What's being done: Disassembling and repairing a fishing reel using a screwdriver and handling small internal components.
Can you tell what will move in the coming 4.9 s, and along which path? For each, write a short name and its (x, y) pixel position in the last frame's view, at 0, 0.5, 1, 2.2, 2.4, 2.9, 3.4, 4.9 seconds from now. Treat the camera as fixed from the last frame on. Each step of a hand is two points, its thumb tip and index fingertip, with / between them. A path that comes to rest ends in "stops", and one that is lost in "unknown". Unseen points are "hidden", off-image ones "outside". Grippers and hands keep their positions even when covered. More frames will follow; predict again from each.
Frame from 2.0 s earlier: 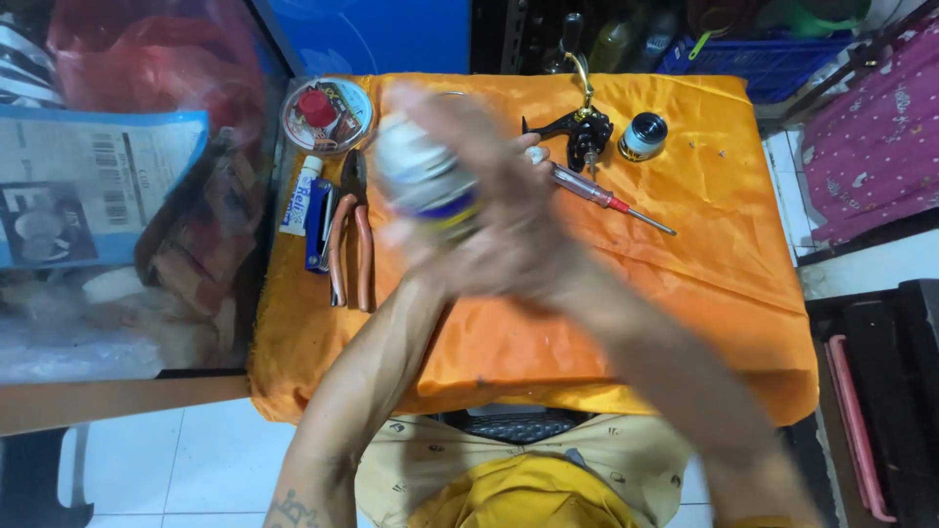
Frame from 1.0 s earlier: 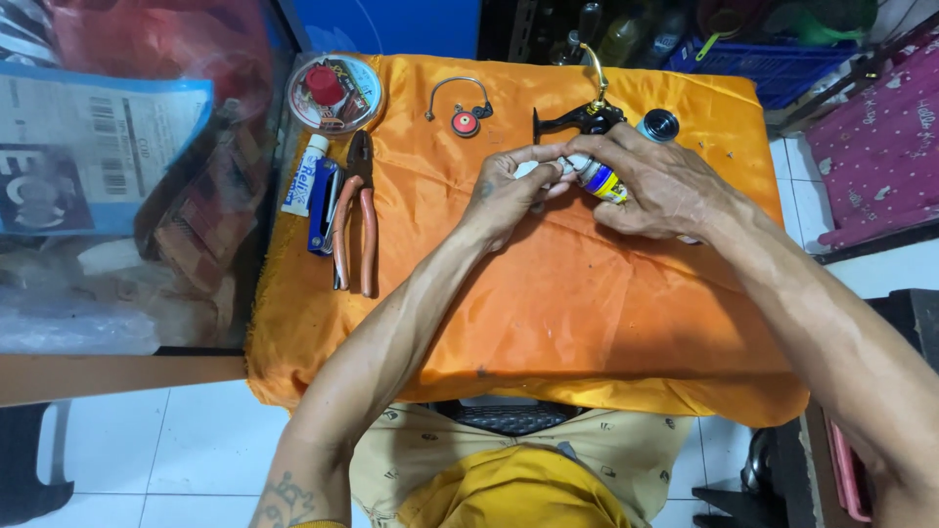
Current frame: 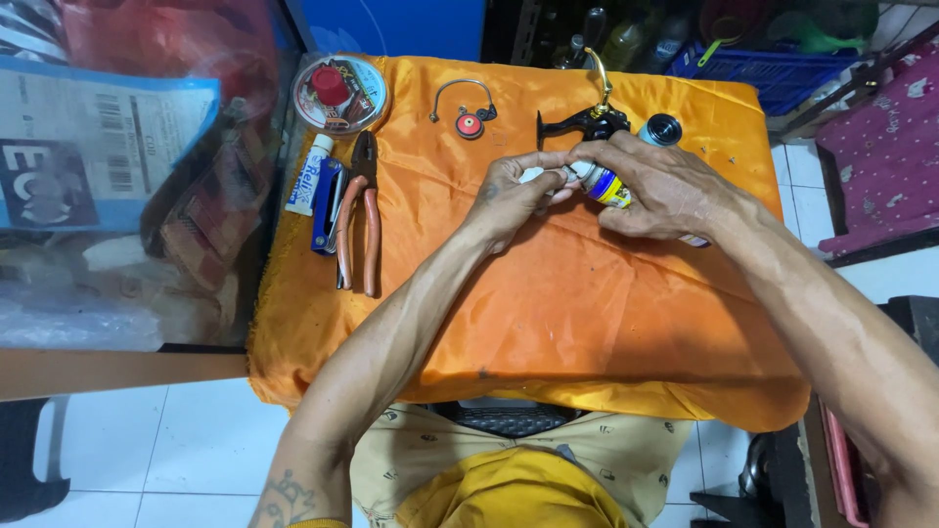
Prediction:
blue and yellow spray can: (609, 188) (609, 184) (610, 162) (241, 292) (273, 286) stops
small silver reel component: (569, 176) (570, 174) hidden (565, 157) (569, 162) (570, 170) (571, 179) (574, 171)
white tissue wad: (531, 175) (532, 174) (537, 176) (530, 164) (532, 165) (536, 186) stops
left hand: (563, 178)/(572, 155) (565, 178)/(573, 155) (568, 185)/(575, 164) (564, 167)/(570, 143) (567, 161)/(568, 148) (548, 173)/(568, 136) stops
right hand: (613, 218)/(574, 149) (616, 216)/(575, 149) (599, 191)/(570, 116) (225, 349)/(196, 256) (290, 347)/(263, 250) (564, 187)/(562, 169) (578, 175)/(581, 163) (580, 179)/(575, 165)

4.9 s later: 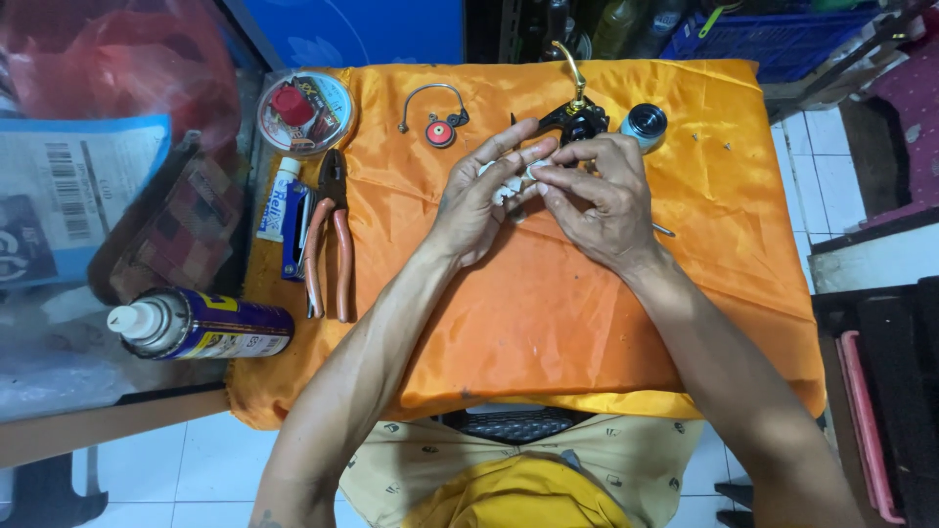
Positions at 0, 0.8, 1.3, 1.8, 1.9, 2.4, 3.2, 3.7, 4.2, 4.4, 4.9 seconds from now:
screwdriver with clear and red handle: (597, 195) (597, 195) (597, 195) (597, 195) (599, 200) (610, 206) (595, 216) (585, 224) (577, 246) (547, 263) (649, 199)
small silver reel component: (538, 170) (535, 169) (525, 165) (516, 162) (515, 161) (522, 158) (518, 160) (518, 158) (520, 172) (516, 165) (531, 171)
white tissue wad: (506, 192) (501, 186) (499, 187) (478, 174) (477, 174) (483, 172) (478, 173) (478, 170) (481, 177) (477, 175) (488, 179)
left hand: (517, 161)/(532, 124) (518, 191)/(516, 110) (534, 187)/(525, 115) (516, 159)/(520, 140) (515, 158)/(520, 139) (518, 166)/(522, 136) (518, 168)/(518, 138) (517, 166)/(519, 138) (521, 171)/(525, 151) (519, 165)/(519, 148) (526, 165)/(532, 150)
right hand: (544, 178)/(536, 165) (537, 181)/(529, 167) (552, 176)/(555, 162) (612, 208)/(614, 196) (614, 222)/(619, 202) (630, 219)/(613, 211) (554, 177)/(530, 147) (569, 203)/(541, 196) (564, 220)/(540, 214) (550, 214)/(533, 196) (573, 172)/(552, 172)

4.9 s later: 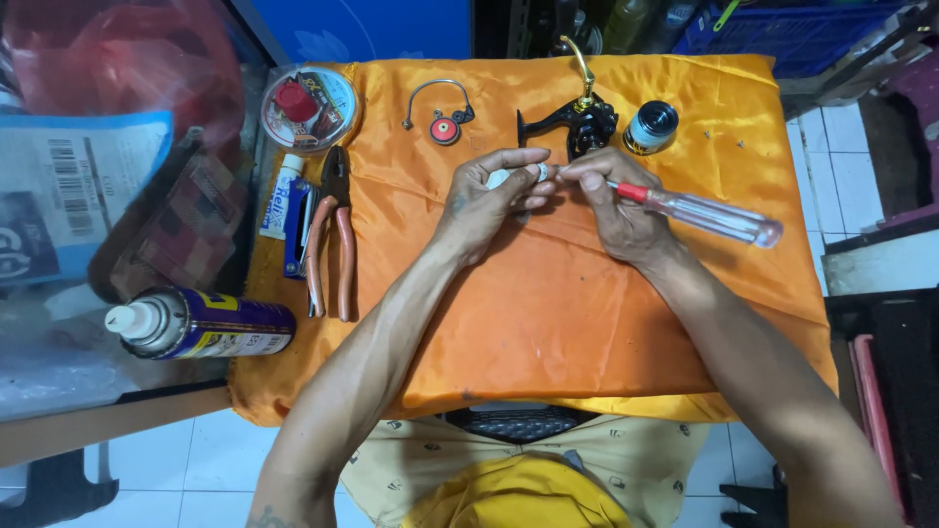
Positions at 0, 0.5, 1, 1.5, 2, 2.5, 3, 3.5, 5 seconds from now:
screwdriver with clear and red handle: (663, 202) (634, 231) stops
right hand: (584, 173)/(563, 172) (563, 190)/(563, 180) (562, 193)/(570, 186) stops

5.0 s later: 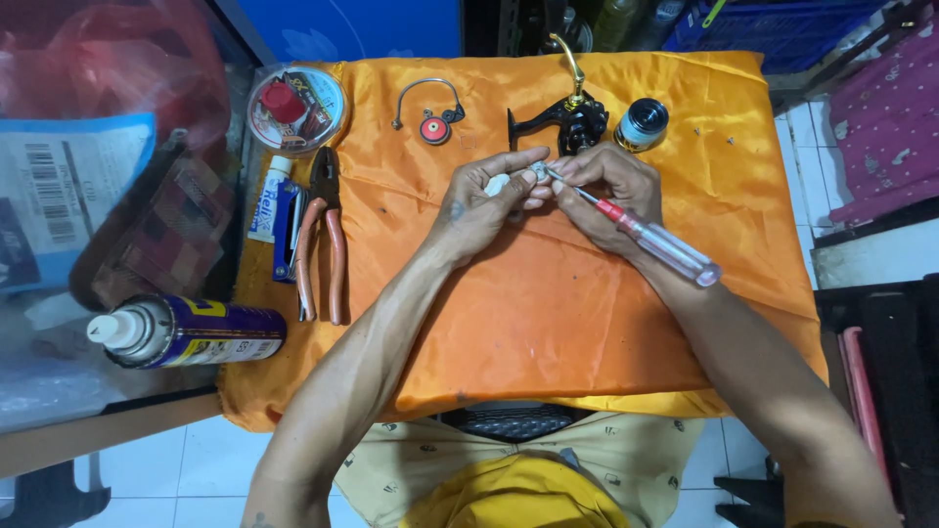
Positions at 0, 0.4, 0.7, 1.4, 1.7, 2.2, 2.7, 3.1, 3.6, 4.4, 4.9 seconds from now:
screwdriver with clear and red handle: (634, 226) (643, 224) (640, 221) (624, 237) (629, 237) (623, 237) (626, 243) (621, 243) (623, 237) stops
right hand: (554, 190)/(568, 187) (561, 183)/(577, 183) (554, 187)/(571, 185) (557, 199)/(570, 193) (552, 199)/(567, 196) (547, 204)/(563, 200) (552, 211)/(566, 205) (548, 210)/(563, 205) (558, 199)/(571, 194) stops

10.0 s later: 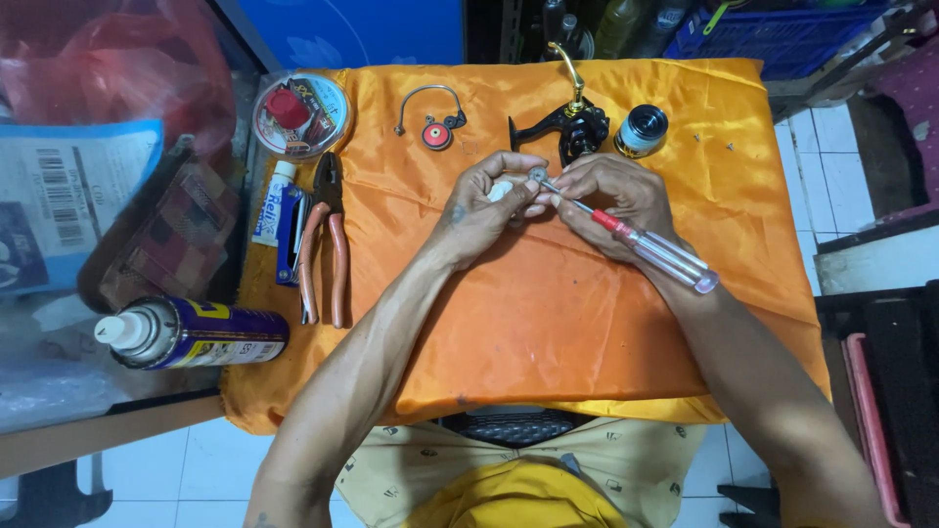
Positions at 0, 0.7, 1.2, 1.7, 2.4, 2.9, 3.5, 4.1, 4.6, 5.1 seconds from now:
small silver reel component: (537, 176) (538, 184) (535, 186) (533, 179) (539, 183) (540, 180) (543, 182) (542, 186) (541, 189) (544, 194)
left hand: (533, 181)/(540, 157) (522, 188)/(534, 172) (522, 188)/(534, 174) (530, 180)/(536, 154) (533, 181)/(541, 160) (539, 185)/(544, 160) (537, 192)/(544, 166) (533, 197)/(541, 172) (532, 199)/(542, 172) (541, 207)/(544, 177)

